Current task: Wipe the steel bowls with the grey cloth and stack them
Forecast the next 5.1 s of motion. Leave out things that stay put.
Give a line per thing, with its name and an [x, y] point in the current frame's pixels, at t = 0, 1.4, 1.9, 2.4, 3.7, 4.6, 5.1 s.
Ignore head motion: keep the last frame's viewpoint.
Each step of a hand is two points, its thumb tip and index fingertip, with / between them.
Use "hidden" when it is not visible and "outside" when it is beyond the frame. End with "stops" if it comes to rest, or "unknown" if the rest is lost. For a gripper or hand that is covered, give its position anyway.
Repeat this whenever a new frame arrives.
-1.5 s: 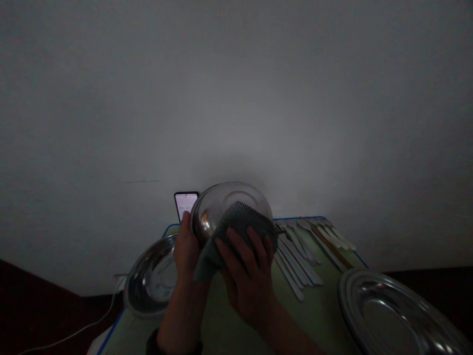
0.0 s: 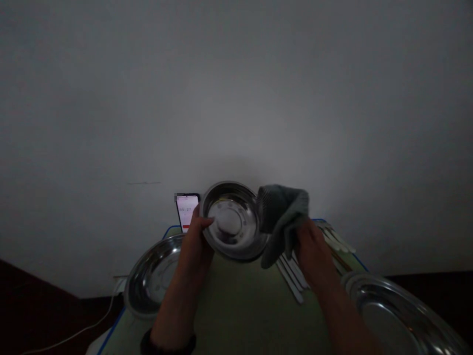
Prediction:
steel bowl: [235, 221] [252, 226] [258, 239] [247, 224] [264, 258] [257, 262] [249, 209]
grey cloth: [282, 217] [235, 248] [279, 219] [236, 248] [294, 210] [291, 224] [285, 225]
left hand: [215, 220]/[214, 201] [224, 211]/[225, 197] [243, 219]/[242, 200] [224, 210]/[228, 198] [250, 232]/[257, 211] [252, 235]/[257, 218] [235, 223]/[212, 203]
right hand: [291, 219]/[276, 212] [234, 272]/[220, 239] [258, 237]/[258, 211] [231, 280]/[216, 244] [283, 217]/[286, 213] [276, 223]/[282, 227] unknown

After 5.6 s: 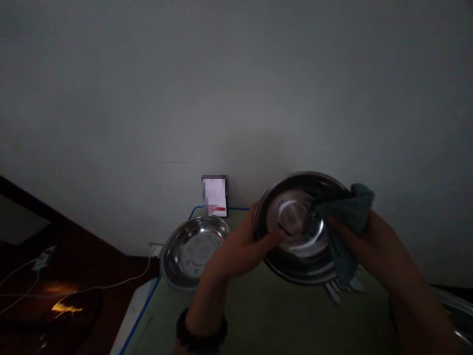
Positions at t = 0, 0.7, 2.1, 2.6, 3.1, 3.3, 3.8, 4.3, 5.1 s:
steel bowl: [304, 228] [284, 251] hidden [252, 202] [330, 243] [352, 268] [364, 273] outside outside
grey cloth: [347, 222] [308, 206] [294, 224] [305, 258] [314, 280] stops
stack of steel bowls: [447, 316] [447, 316] [447, 316] [447, 316] [447, 316] outside outside [366, 315] [441, 350]
left hand: [283, 232]/[278, 205] [270, 224]/[276, 221] unknown
right hand: [330, 218]/[332, 215] [305, 216]/[304, 214] [291, 241]/[281, 236] [297, 269]/[288, 261] [462, 323]/outside outside outside [449, 310]/[431, 266] outside

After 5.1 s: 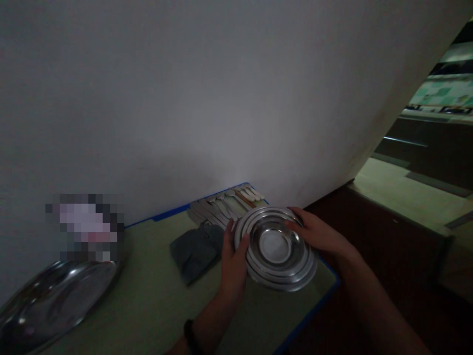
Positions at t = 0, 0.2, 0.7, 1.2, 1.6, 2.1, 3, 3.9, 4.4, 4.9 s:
steel bowl: [275, 275] [289, 272] hidden hidden hidden hidden hidden hidden hidden hidden
grey cloth: [197, 251] [197, 251] [197, 251] [197, 251] [197, 251] [197, 251] [197, 251] [192, 261] [196, 261] [196, 256]
stack of steel bowls: [276, 247] [288, 244] [280, 244] stops
steel bowl: [55, 303] [55, 303] [55, 303] [48, 306] [69, 289] [75, 282] [68, 270] [87, 238] [105, 233] [72, 235]
steel bowl: hidden hidden hidden hidden [32, 324] [38, 317] [34, 314] stops
left hand: [247, 232]/[235, 220] [265, 237]/[255, 219] [210, 237]/[215, 233] [76, 315]/[86, 313] [69, 306]/[75, 319] [67, 315]/[63, 324] [59, 296]/[79, 288] [39, 245]/[46, 236] [71, 232]/[63, 215] [33, 240]/[14, 223]
right hand: [286, 222]/[281, 216] [295, 222]/[291, 216] [243, 232]/[240, 223] [129, 302]/[132, 293] [94, 277]/[90, 287] [94, 276]/[92, 286] [147, 260]/[150, 265] [174, 237]/[176, 240] [191, 261]/[194, 237] [187, 245]/[189, 234]

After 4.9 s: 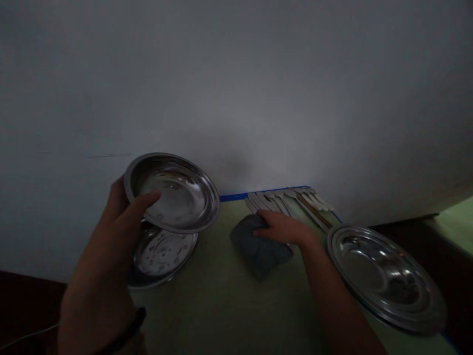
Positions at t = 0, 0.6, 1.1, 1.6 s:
grey cloth: [260, 246] [253, 239] [258, 234] [256, 195]
steel bowl: [172, 192] [181, 196] [186, 198] [231, 217]
left hand: [159, 190]/[145, 171] [172, 188]/[156, 170] [178, 190]/[163, 170] [206, 190]/[211, 175]
right hand: [256, 232]/[254, 220] [247, 250]/[250, 243] [251, 257]/[246, 240] [251, 200]/[255, 197]

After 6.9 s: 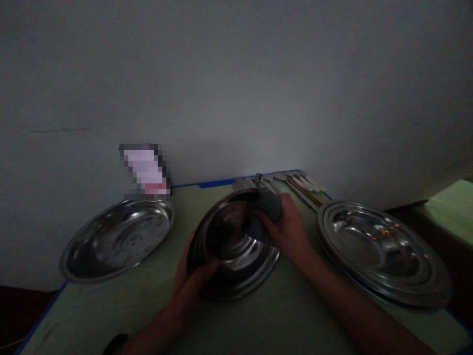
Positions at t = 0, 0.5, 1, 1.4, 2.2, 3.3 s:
grey cloth: [264, 216] [279, 210] [260, 220] [256, 231] [272, 220] [270, 220]
steel bowl: [234, 245] [247, 229] [228, 217] [221, 219] [235, 230] [236, 227]
left hand: [215, 252]/[207, 228] [226, 250]/[225, 233] [228, 249]/[226, 244] [235, 254]/[232, 293] [232, 259]/[225, 300] [227, 256]/[231, 286]
right hand: [256, 209]/[266, 205] [269, 203]/[276, 198] [255, 215]/[259, 207] [256, 216]/[253, 212] [264, 208]/[265, 204] [261, 212]/[263, 207]

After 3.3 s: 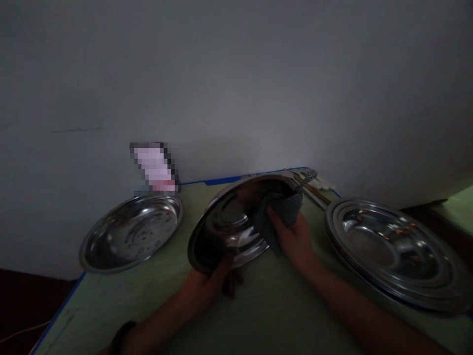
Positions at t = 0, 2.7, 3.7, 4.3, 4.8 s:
steel bowl: [242, 223] [230, 216] [234, 213] [235, 213] [234, 217]
left hand: [234, 251]/[238, 281] [236, 248]/[236, 252] [243, 260]/[245, 267] [247, 266]/[251, 246] [237, 265]/[241, 250]
right hand: [268, 208]/[270, 204] [262, 215]/[261, 210] [259, 221]/[257, 212] stops

